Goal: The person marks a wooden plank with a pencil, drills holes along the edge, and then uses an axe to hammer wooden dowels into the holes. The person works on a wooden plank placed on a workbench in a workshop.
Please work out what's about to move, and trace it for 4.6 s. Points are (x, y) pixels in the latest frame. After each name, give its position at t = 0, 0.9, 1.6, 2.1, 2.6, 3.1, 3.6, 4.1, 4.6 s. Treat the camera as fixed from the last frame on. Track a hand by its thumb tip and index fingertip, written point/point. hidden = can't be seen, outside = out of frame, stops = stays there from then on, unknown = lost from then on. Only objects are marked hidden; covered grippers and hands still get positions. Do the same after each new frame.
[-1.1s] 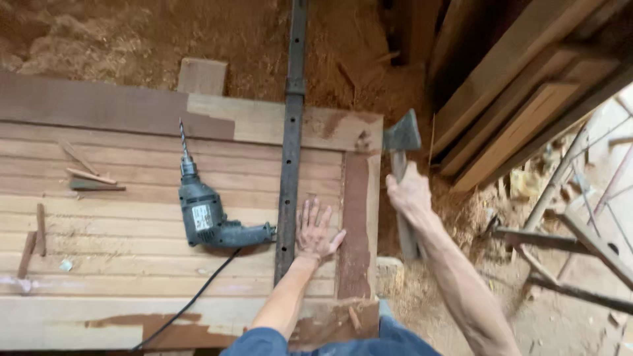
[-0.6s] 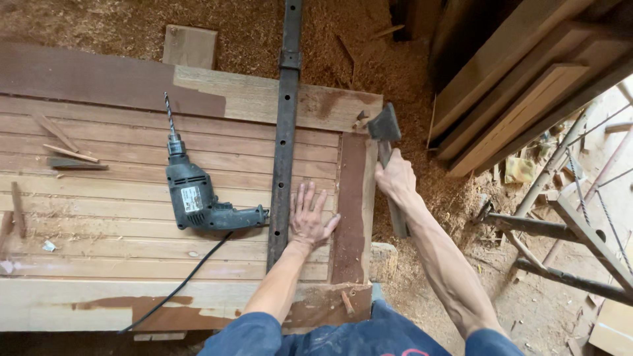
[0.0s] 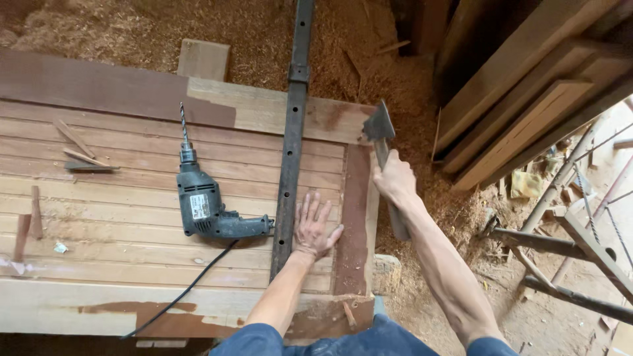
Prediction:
axe with wooden handle: (382, 146) (402, 199) (399, 259) (367, 256) (396, 298) (427, 283) (400, 254) (372, 255) (309, 283)
left hand: (341, 228)/(329, 203) (342, 214)/(333, 193) (328, 258)/(318, 262) (332, 245)/(340, 240) (329, 258)/(333, 240) (333, 249)/(335, 236) (327, 243)/(334, 241) (328, 255)/(334, 253) (213, 270)/(217, 265)
right hand: (388, 148)/(398, 144) (389, 218)/(401, 210) (398, 279)/(400, 260) (376, 269)/(368, 254) (382, 308)/(378, 294) (390, 299)/(391, 289) (385, 280)/(388, 265) (375, 271)/(367, 247) (318, 306)/(321, 294)

